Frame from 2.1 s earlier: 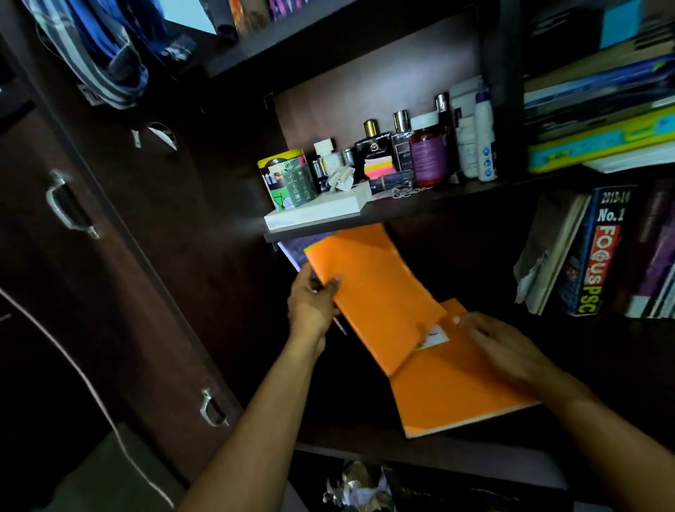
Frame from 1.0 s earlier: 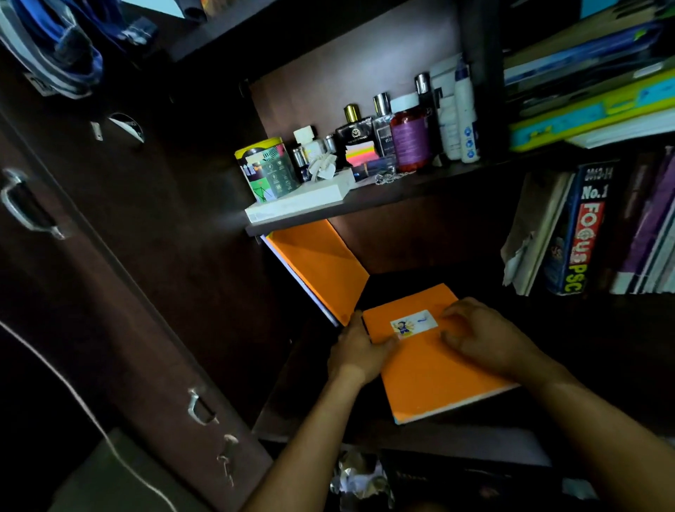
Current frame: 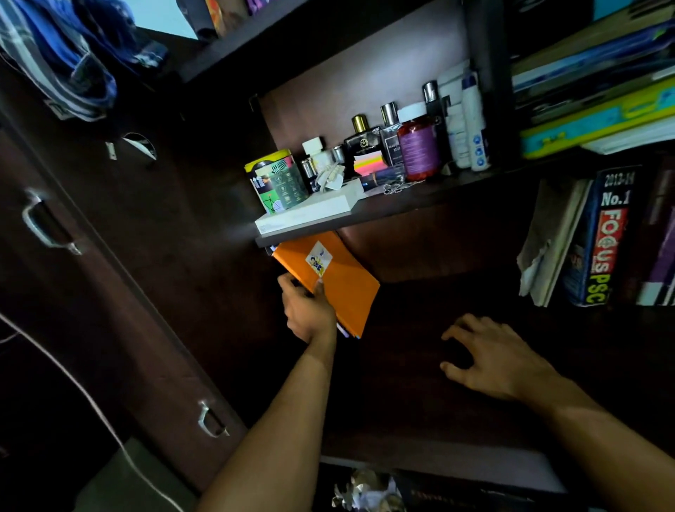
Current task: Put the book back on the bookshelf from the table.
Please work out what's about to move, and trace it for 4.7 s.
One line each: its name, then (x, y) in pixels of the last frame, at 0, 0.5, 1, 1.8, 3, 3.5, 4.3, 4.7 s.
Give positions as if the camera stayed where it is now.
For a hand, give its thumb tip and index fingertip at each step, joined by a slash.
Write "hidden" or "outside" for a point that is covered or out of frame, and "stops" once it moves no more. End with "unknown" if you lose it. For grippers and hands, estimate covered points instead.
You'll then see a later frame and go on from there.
Tom and Jerry notebook: hidden hidden hidden hidden (507, 438) (413, 398) (310, 314) (312, 294)
lime green notebook: hidden hidden hidden hidden (498, 431) (429, 402) (470, 366) (492, 343)
pink notebook: hidden hidden hidden hidden outside (447, 352) (382, 401) (382, 401)
left hand: (318, 280)/(299, 281) (411, 313)/(390, 294) unknown
right hand: (437, 363)/(438, 332) (468, 346)/(470, 328) unknown

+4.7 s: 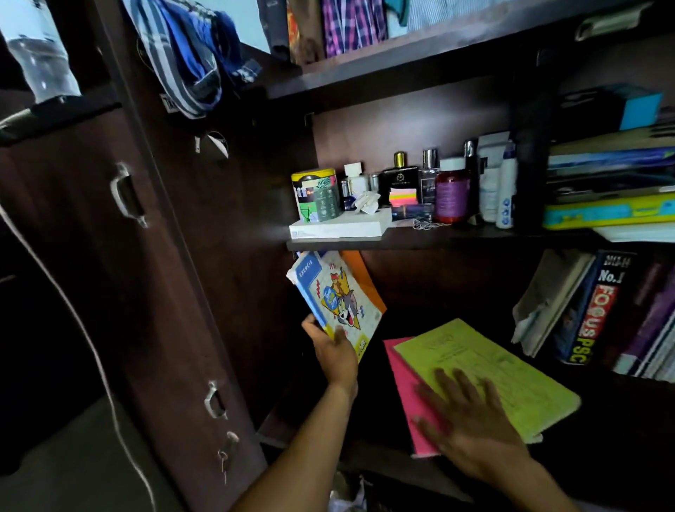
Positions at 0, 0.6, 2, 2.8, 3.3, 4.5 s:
Tom and Jerry notebook: (337, 304) (355, 292) (335, 297) stops
lime green notebook: (487, 380) (498, 378) (347, 308) (352, 289) (372, 299) (454, 337)
pink notebook: (413, 399) (413, 399) (413, 399) (413, 399) (440, 389) (295, 344)
left hand: (337, 330)/(324, 315) (353, 316)/(338, 315) (346, 326)/(347, 312) (363, 345)/(368, 337) (431, 375)/(416, 339) (289, 379)/(266, 343)
right hand: (420, 415)/(430, 415) (431, 417)/(442, 417) (357, 357)/(358, 340) (359, 339)/(362, 305) (465, 388)/(476, 375) (401, 375)/(406, 344)

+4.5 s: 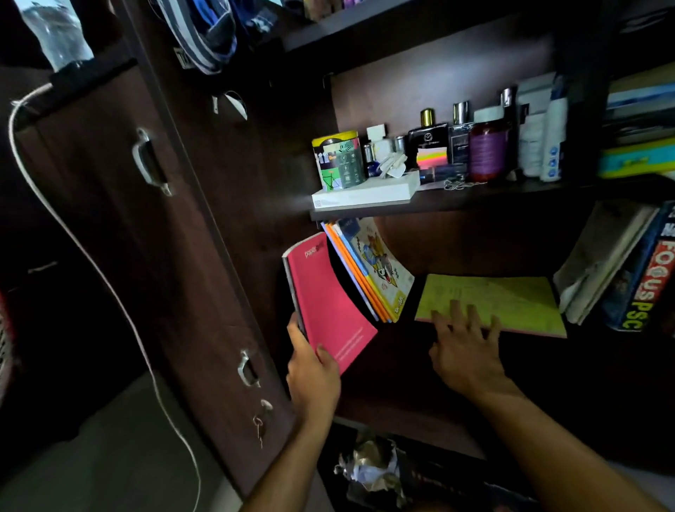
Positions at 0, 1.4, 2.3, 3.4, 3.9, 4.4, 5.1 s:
plain orange notebook: (354, 272) (355, 262) (360, 260) (389, 256) (398, 255) (403, 269) (403, 269)
orange notebook with cartoon label: (361, 271) (359, 259) (364, 257) (394, 255) (404, 255) (409, 269) (409, 269)
Tom and Jerry notebook: (377, 268) (364, 255) (370, 255) (400, 253) (410, 254) (415, 269) (415, 269)
lime green notebook: (490, 304) (405, 272) (397, 265) (409, 252) (419, 252) (424, 267) (424, 267)
pink notebook: (327, 306) (344, 286) (350, 270) (371, 256) (371, 252) (365, 256) (365, 256)
lavender notebook: (349, 272) (351, 262) (357, 259) (386, 255) (396, 255) (397, 269) (397, 269)
left hand: (319, 348)/(295, 313) (369, 314)/(339, 286) (376, 262)/(362, 261) (419, 283)/(416, 269) (433, 282)/(389, 254) (448, 308)/(399, 281) unknown
right hand: (434, 344)/(438, 314) (387, 300)/(386, 274) (395, 307)/(393, 274) (412, 306)/(412, 269) (409, 307)/(424, 257) (450, 321)/(472, 286) unknown

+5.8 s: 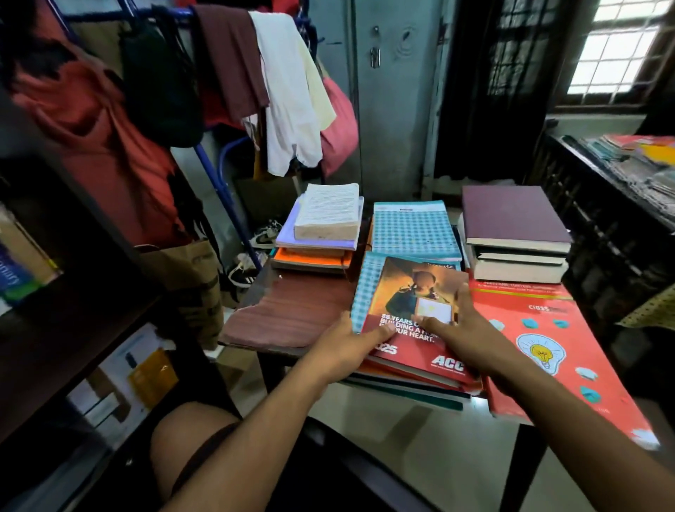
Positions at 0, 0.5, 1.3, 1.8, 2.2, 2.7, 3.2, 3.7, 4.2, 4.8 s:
red ACC 2025 diary: (420, 320) (342, 326) (323, 333) (175, 330) outside outside outside outside outside outside
blue checkered notebook: (369, 290) (299, 301) (275, 310) (107, 317) outside outside outside outside stops
orange notebook with sunflower label: (347, 376) (313, 384) (307, 394) (183, 413) outside outside outside stops
left hand: (393, 322)/(376, 326) (324, 329)/(304, 328) (311, 343)/(295, 336) (156, 353)/(149, 347) outside outside outside outside outside outside
right hand: (417, 315)/(462, 279) (344, 327)/(388, 283) (340, 329)/(369, 282) (196, 339)/(231, 263) outside outside outside outside outside outside

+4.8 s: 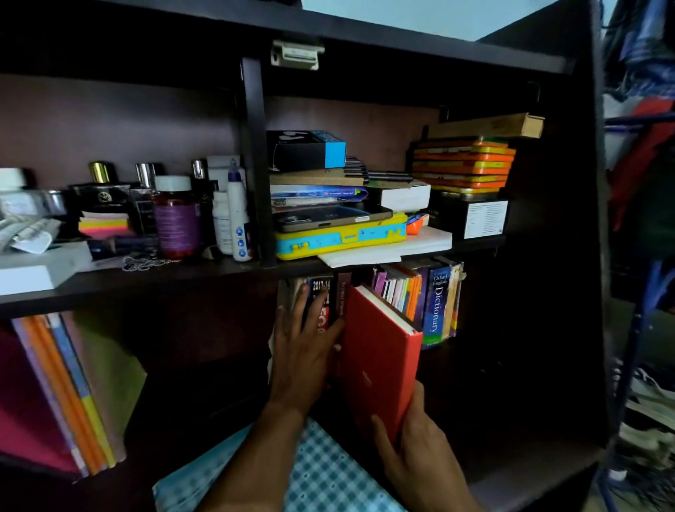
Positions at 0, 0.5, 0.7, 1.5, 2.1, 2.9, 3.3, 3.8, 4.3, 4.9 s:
plain orange notebook: (59, 396) (59, 396) (59, 396) (59, 396) (59, 396) (59, 396) (59, 396) (73, 370) (99, 362) (96, 357)
orange notebook with cartoon label: (70, 394) (70, 394) (70, 394) (70, 394) (70, 394) (70, 394) (70, 394) (86, 366) (109, 359) (106, 356)
Tom and Jerry notebook: (82, 391) (82, 391) (82, 391) (82, 391) (82, 391) (82, 391) (82, 391) (101, 363) (121, 357) (119, 354)
lime green notebook: (108, 378) (108, 378) (108, 378) (108, 378) (108, 378) (108, 378) (108, 378) (113, 356) (132, 349) (128, 347)
red ACC 2025 diary: (378, 359) (359, 339) (361, 323) (359, 318) (352, 334) stops
blue checkered notebook: (306, 480) (306, 480) (306, 480) (306, 480) outside (73, 462) outside outside (34, 439) (17, 438)
lavender notebook: (49, 398) (49, 398) (49, 398) (49, 398) (49, 398) (49, 398) (49, 398) (61, 372) (81, 363) (78, 355)
left hand: (337, 349)/(341, 320) (318, 353)/(326, 317) (332, 350)/(328, 298) (325, 325)/(273, 317) (259, 501)/(229, 448) outside/(40, 495) outside outside (69, 481)/(12, 452) (67, 467)/outside
right hand: (369, 417)/(398, 373) (347, 383)/(377, 341) (340, 357)/(372, 327) (344, 393)/(341, 365) (346, 499)/(351, 480) (209, 395)/(221, 398) (80, 488)/(128, 418) (66, 442)/(129, 365) (91, 424)/(140, 375) (88, 408)/(130, 370)

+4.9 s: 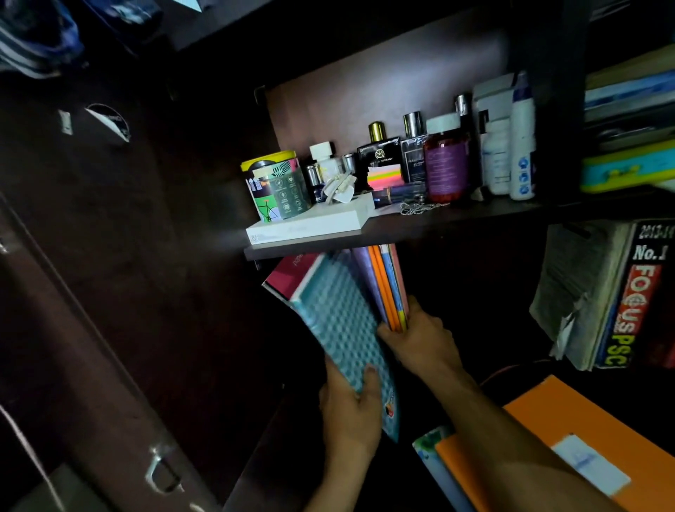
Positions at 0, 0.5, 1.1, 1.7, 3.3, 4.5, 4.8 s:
plain orange notebook: (382, 287) (382, 289) (379, 294) (380, 303) (380, 303) hidden hidden
orange notebook with cartoon label: (388, 287) (389, 289) (386, 294) (387, 303) (387, 303) hidden hidden
Tom and Jerry notebook: (395, 287) (396, 288) (393, 294) (395, 302) (395, 302) (439, 276) (444, 274)
lime green notebook: (402, 283) (404, 283) (400, 289) (405, 302) (405, 302) (460, 272) (465, 269)
blue checkered notebook: (346, 333) (360, 297) (367, 292) (367, 304) (367, 304) hidden hidden
orange notebook with sunflower label: (585, 459) (585, 459) (585, 459) outside (336, 378) (371, 342) (364, 327)
lavender notebook: (370, 283) (375, 289) (373, 294) (374, 304) (374, 304) hidden hidden
left hand: (371, 363)/(334, 334) (363, 285)/(379, 277) (368, 297)/(355, 283) (468, 464)/(453, 416) (273, 317)/(261, 292) (406, 395)/(391, 377) (401, 380)/(384, 363)
right hand: (378, 324)/(401, 302) (378, 326)/(398, 305) (372, 349)/(396, 298) (413, 334)/(429, 305) (362, 404)/(350, 387) (430, 314)/(455, 291) (441, 311)/(464, 285)

